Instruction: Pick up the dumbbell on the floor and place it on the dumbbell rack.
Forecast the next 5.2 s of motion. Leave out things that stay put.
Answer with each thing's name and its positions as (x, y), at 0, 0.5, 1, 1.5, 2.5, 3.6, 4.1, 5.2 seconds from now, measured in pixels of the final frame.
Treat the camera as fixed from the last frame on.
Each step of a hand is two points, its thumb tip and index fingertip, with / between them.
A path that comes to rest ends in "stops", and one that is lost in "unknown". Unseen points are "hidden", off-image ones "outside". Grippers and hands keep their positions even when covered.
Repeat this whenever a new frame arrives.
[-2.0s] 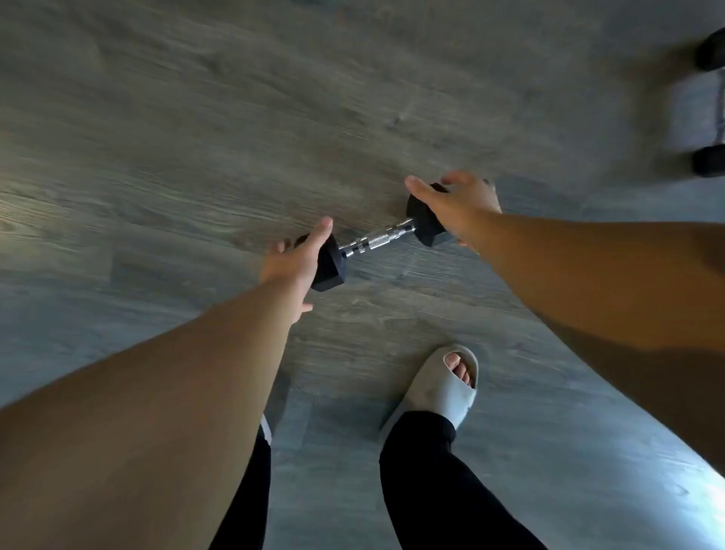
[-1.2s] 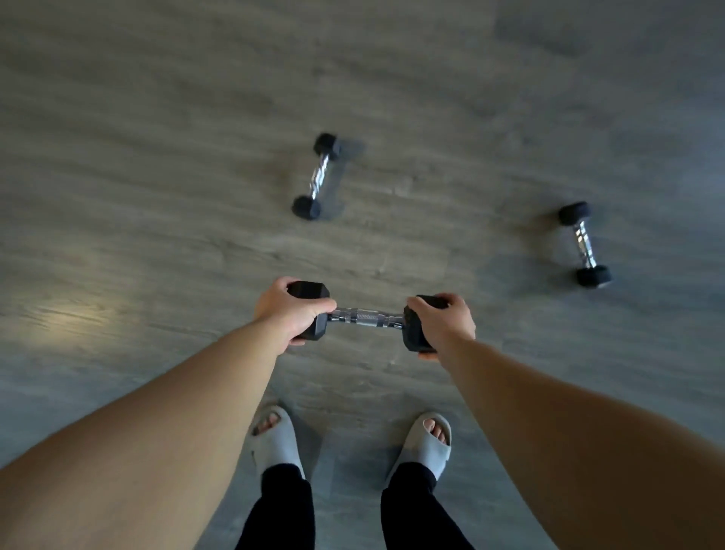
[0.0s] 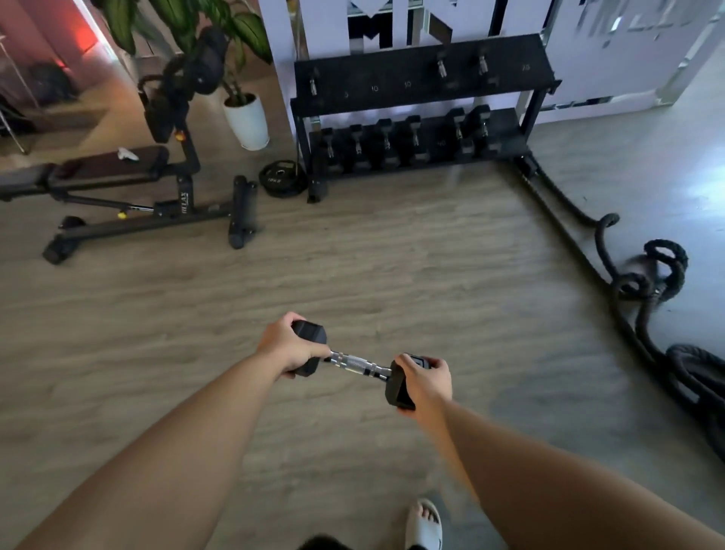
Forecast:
black hex dumbbell with chrome handle: (358, 365) (345, 209) (349, 120) (350, 84) (400, 63) (412, 78) stops
left hand: (335, 355)/(311, 331) (328, 188)/(313, 175) (337, 104)/(325, 95) (341, 67)/(334, 59) (399, 48)/(401, 41) (408, 65)/(414, 57) (400, 56)/(405, 53) (321, 54)/(324, 51)
right hand: (394, 358)/(412, 359) (370, 198)/(383, 205) (370, 115)/(382, 121) (366, 77)/(376, 83) (411, 60)/(418, 74) (415, 83)/(424, 91) (419, 78)/(426, 90) (338, 76)/(343, 84)

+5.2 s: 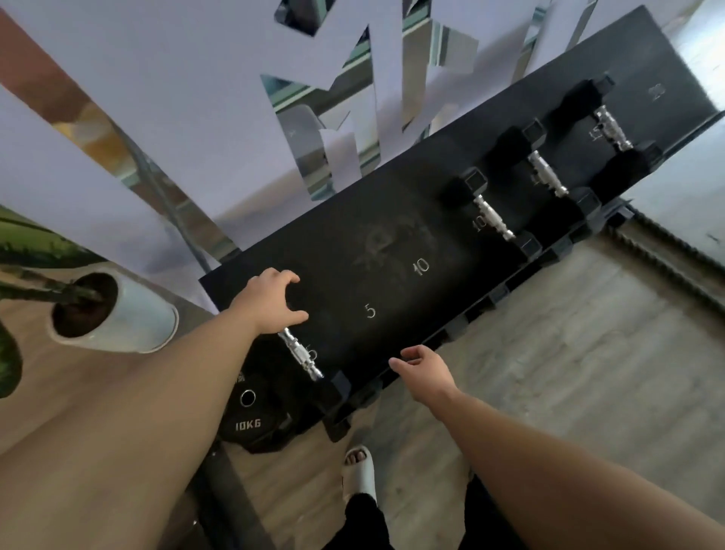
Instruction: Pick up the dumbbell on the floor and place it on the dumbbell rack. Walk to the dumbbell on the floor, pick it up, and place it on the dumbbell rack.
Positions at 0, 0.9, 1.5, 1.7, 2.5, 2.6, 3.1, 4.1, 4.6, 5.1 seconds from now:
black hex dumbbell with chrome handle: (300, 354) (301, 355) (346, 319) (387, 289) (428, 266) (428, 266) (428, 266) hidden hidden hidden
left hand: (306, 315)/(297, 281) (278, 339)/(288, 302) (327, 297)/(337, 261) (370, 268)/(379, 234) (407, 240)/(407, 224) (405, 236)/(405, 225) (439, 241)/(440, 229) outside unknown
right hand: (390, 358)/(400, 355) (318, 377)/(346, 373) (363, 335)/(390, 333) (406, 305)/(430, 307) (466, 251)/(473, 250) (477, 244)/(483, 244) (575, 279)/(583, 282) unknown

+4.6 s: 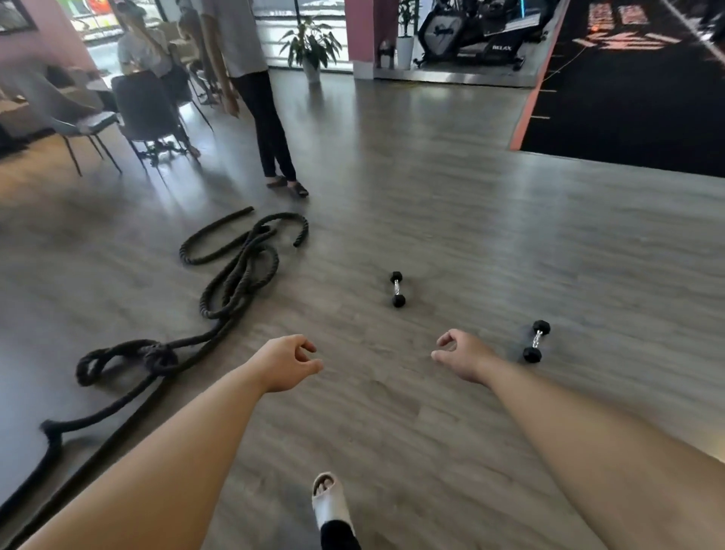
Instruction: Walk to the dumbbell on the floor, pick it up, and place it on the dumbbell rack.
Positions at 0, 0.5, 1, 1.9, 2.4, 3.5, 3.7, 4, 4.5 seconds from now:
small black dumbbell with chrome handle: (398, 289) (398, 289) (398, 289) (398, 289) (398, 289) (432, 249) (461, 226) (506, 215) (556, 278)
left hand: (324, 361)/(315, 353) (355, 235)/(352, 233) (360, 176)/(358, 174) (392, 188)/(394, 190) (405, 238)/(405, 239) (430, 245)/(439, 244) (462, 223)/(474, 223) (511, 210)/(530, 212) (576, 276)/(615, 293)
right hand: (432, 354)/(439, 349) (422, 280)/(429, 280) (410, 222)/(417, 224) (411, 225)/(414, 235) (411, 261)/(412, 273) (432, 259)/(434, 270) (461, 237)/(463, 251) (498, 229)/(500, 246) (528, 295)/(512, 321)

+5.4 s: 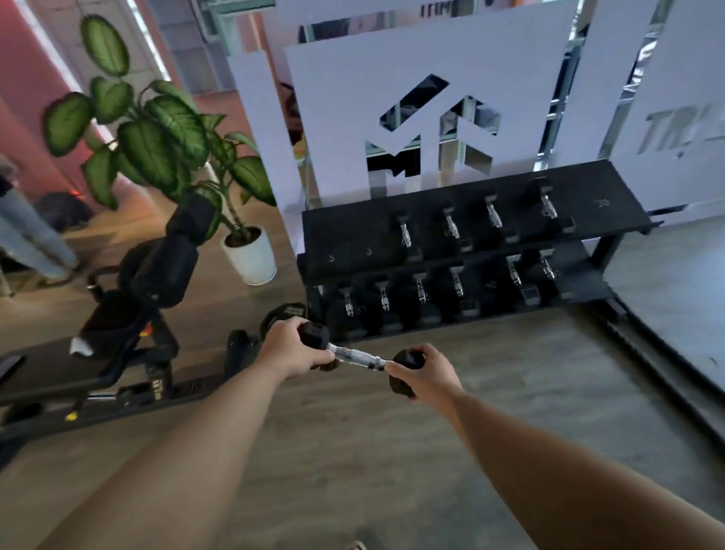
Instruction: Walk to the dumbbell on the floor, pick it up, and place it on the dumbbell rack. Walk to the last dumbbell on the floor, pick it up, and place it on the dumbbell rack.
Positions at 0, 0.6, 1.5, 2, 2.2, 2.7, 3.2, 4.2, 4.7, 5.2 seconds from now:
small black dumbbell with chrome handle: (358, 357) (351, 255) (369, 236) (372, 243) stops
left hand: (336, 358)/(315, 332) (338, 245)/(333, 229) (364, 224)/(371, 213) (366, 230)/(374, 223) (365, 228)/(373, 223) (409, 234)/(414, 234) (510, 322)/(523, 322) unknown
right hand: (384, 367)/(402, 359) (361, 263)/(376, 266) (371, 243)/(383, 256) (371, 259)/(385, 262) (373, 258)/(388, 261) (436, 267)/(444, 279) (530, 425)/(539, 451) unknown

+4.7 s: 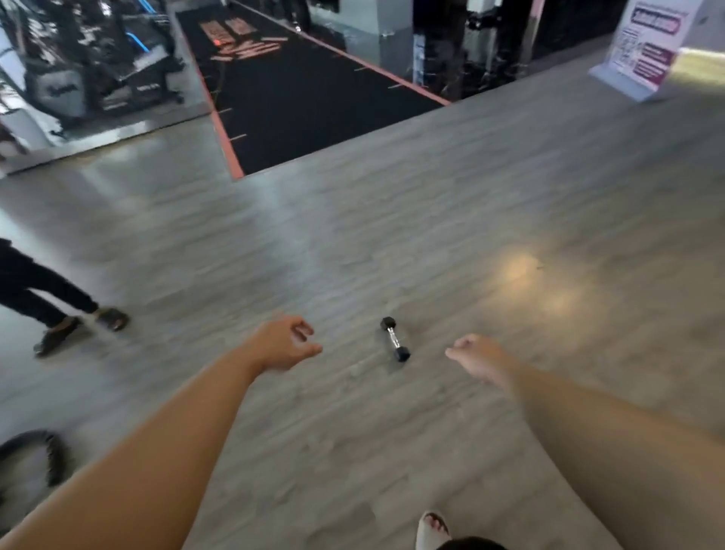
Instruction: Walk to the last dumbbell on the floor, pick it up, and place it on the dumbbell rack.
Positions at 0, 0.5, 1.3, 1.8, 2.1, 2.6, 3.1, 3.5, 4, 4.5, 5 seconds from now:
small black dumbbell with chrome handle: (394, 339) (394, 339) (394, 339) (394, 339) (394, 337) (406, 321) (580, 255) outside hidden hidden hidden
left hand: (322, 341)/(314, 331) (344, 253)/(340, 249) (380, 249)/(379, 248) (395, 297)/(393, 297) (393, 324)/(395, 320) (404, 310)/(407, 305) (570, 238)/(581, 228) outside unknown
right hand: (445, 347)/(454, 347) (423, 285)/(436, 290) (414, 283)/(419, 289) (406, 325)/(412, 336) (401, 337)/(411, 351) (413, 328)/(419, 336) (589, 274)/(609, 289) outside unknown

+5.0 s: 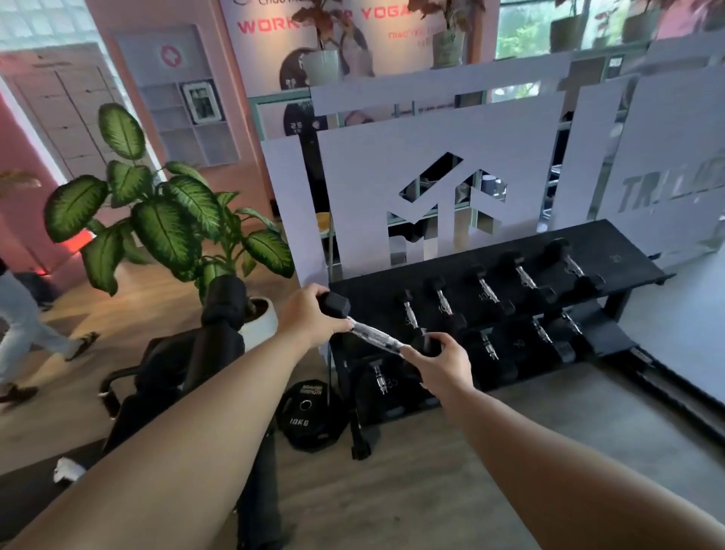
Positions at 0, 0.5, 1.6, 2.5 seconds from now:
small black dumbbell with chrome handle: (377, 337) (386, 305) (366, 314) (364, 326)
left hand: (356, 324)/(335, 294) (373, 293)/(364, 274) (359, 305)/(365, 293) (359, 315)/(366, 302)
right hand: (400, 346)/(420, 340) (395, 318)/(412, 316) (366, 329)/(379, 330) (362, 348)/(373, 341)

